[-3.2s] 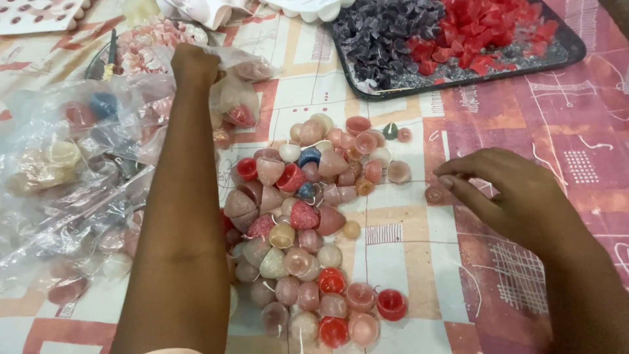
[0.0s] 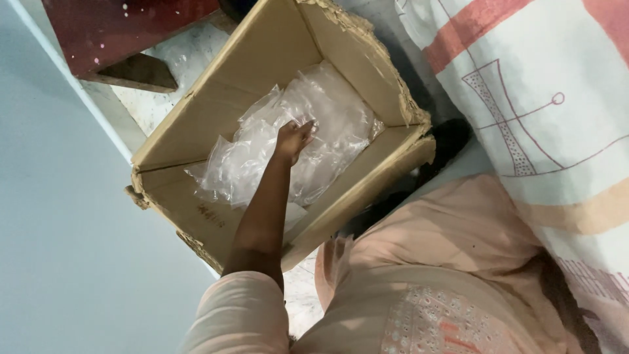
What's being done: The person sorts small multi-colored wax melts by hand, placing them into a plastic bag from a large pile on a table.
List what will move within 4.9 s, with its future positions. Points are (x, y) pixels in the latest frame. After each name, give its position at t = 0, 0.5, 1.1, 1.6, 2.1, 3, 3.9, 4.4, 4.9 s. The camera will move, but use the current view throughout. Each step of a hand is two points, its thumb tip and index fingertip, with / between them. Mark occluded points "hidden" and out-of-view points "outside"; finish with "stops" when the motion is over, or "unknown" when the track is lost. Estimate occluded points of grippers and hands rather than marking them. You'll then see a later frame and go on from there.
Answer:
clear zip bag: (324, 123) (335, 125) outside hidden hidden hidden hidden hidden hidden
left hand: (311, 123)/(309, 126) (316, 143)/(309, 111) outside unknown

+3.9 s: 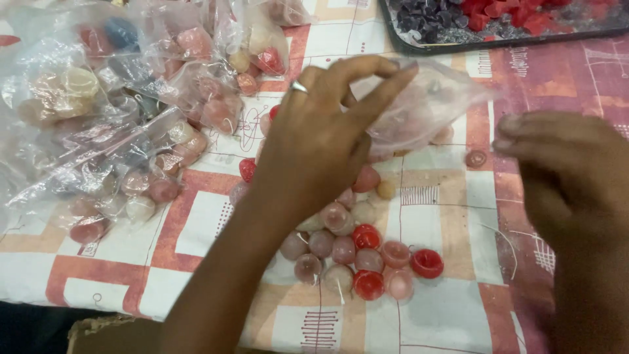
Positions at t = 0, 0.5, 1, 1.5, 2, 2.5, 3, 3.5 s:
clear zip bag: (423, 106) (426, 28) (434, 52) (457, 94) (394, 146) (445, 180) (445, 141) (433, 129)
pale pink cup-shaped wax melt: hidden (386, 115) (468, 110) (442, 109) hidden hidden hidden hidden
red strawberry-shaped wax melt: (338, 129) (338, 129) hidden hidden hidden hidden (464, 26) (403, 161)
left hand: (365, 117)/(412, 70) (343, 42)/outside (366, 58)/(420, 3) (424, 100)/(475, 43) (353, 88)/(391, 94) (394, 137)/(412, 138) (378, 117)/(409, 110) (384, 116)/(413, 77)
right hand: (518, 141)/(511, 146) (392, 133)/(394, 98) (466, 122)/(464, 92) (476, 114)/(481, 85) (476, 81)/(480, 71) (396, 91)/(395, 81) (475, 41)/(468, 29) (486, 137)/(484, 110)

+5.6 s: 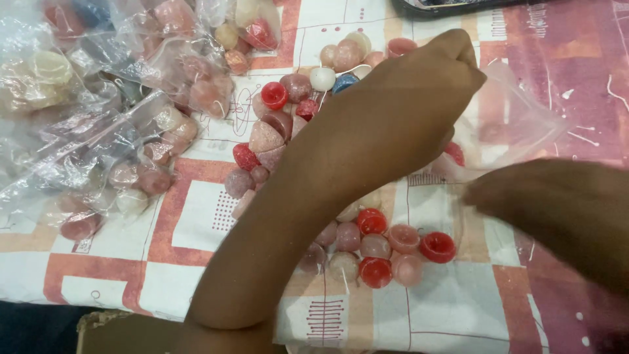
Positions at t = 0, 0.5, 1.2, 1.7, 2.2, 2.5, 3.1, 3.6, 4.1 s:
clear zip bag: (496, 126) (496, 115) (509, 120) (508, 133) (514, 168) (499, 143) (499, 123) (480, 115) (483, 136)
red strawberry-shaped wax melt: (453, 154) (452, 144) (461, 150) (464, 155) (467, 152) (470, 149) (497, 175) hidden hidden
pink round wax melt: (404, 238) (404, 238) (404, 222) (414, 218) (513, 181) (502, 162) (489, 138) hidden hidden
left hand: (431, 93)/(455, 68) (429, 123)/(454, 94) (425, 132)/(455, 102) (434, 157)/(461, 111) (439, 204)/(467, 158) (418, 166)/(427, 159) (455, 114)/(443, 69) (433, 87)/(458, 60) (462, 125)/(435, 126)

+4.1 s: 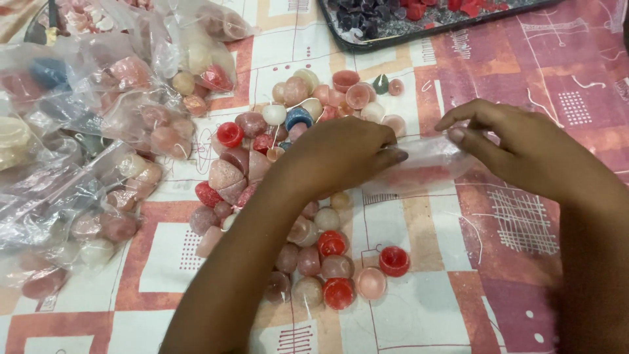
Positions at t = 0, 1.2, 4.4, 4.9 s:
clear zip bag: (425, 162) (166, 43) hidden hidden
small clear zip bag: hidden hidden outside (355, 82)
left hand: (401, 155)/(382, 157) (113, 41)/(96, 16) outside (314, 119)/(318, 106)
right hand: (460, 141)/(446, 126) (454, 128)/(451, 116) unknown

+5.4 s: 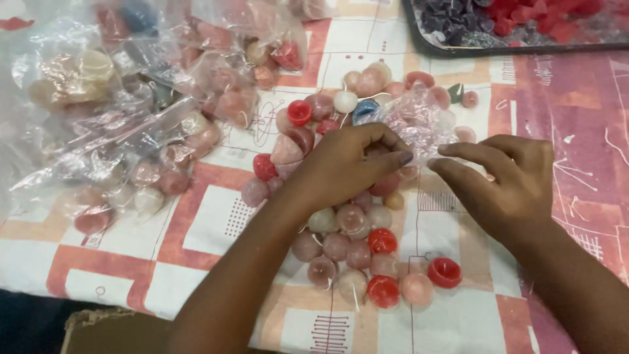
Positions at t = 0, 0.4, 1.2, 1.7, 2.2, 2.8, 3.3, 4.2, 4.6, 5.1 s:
small clear zip bag: (413, 123) (409, 115) (424, 106) (421, 140) (446, 144) (457, 120) (447, 125) (453, 122) (455, 117) (456, 134)
mauve cone-shaped wax melt: hidden hidden hidden hidden hidden (422, 169) (422, 169) (422, 169) (422, 169) (440, 155)
left hand: (409, 161)/(402, 155) (412, 165)/(412, 145) (423, 188)/(456, 151) (417, 195)/(453, 163) (401, 159)/(445, 117) (401, 137)/(466, 87) (395, 141)/(452, 90) (401, 142)/(460, 91) (395, 136)/(449, 80) (397, 151)/(455, 100)
right hand: (440, 172)/(441, 165) (434, 182)/(442, 175) (428, 201)/(422, 182) (418, 207)/(408, 185) (450, 155)/(463, 119) (500, 127)/(513, 111) (437, 164)/(450, 143) (487, 128)/(490, 121) (408, 189)/(401, 163) (403, 187)/(403, 160)

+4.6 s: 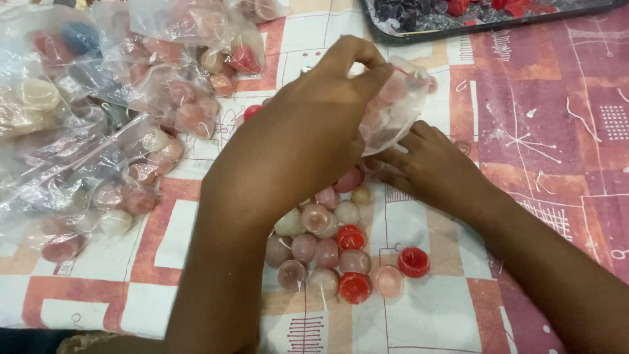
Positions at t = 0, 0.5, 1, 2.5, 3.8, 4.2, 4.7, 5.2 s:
small clear zip bag: (393, 110) (400, 126) (403, 132) (400, 141) (416, 128) (416, 143) (413, 155) (412, 168)
mauve cone-shaped wax melt: (371, 165) (388, 149) (405, 133) hidden (384, 145) (386, 148) hidden hidden
left hand: (339, 136)/(382, 74) (345, 150)/(394, 93) (347, 144)/(398, 105) (350, 153)/(394, 113) (382, 117)/(391, 101) (394, 129)/(383, 117) (391, 140)/(392, 121) (397, 160)/(389, 151)
right hand: (375, 182)/(365, 158) (370, 181)/(366, 154) (439, 147)/(455, 120) (390, 178)/(390, 166) (453, 110)/(457, 101) (449, 131)/(452, 120) (433, 167)/(432, 140) (428, 164)/(431, 149)

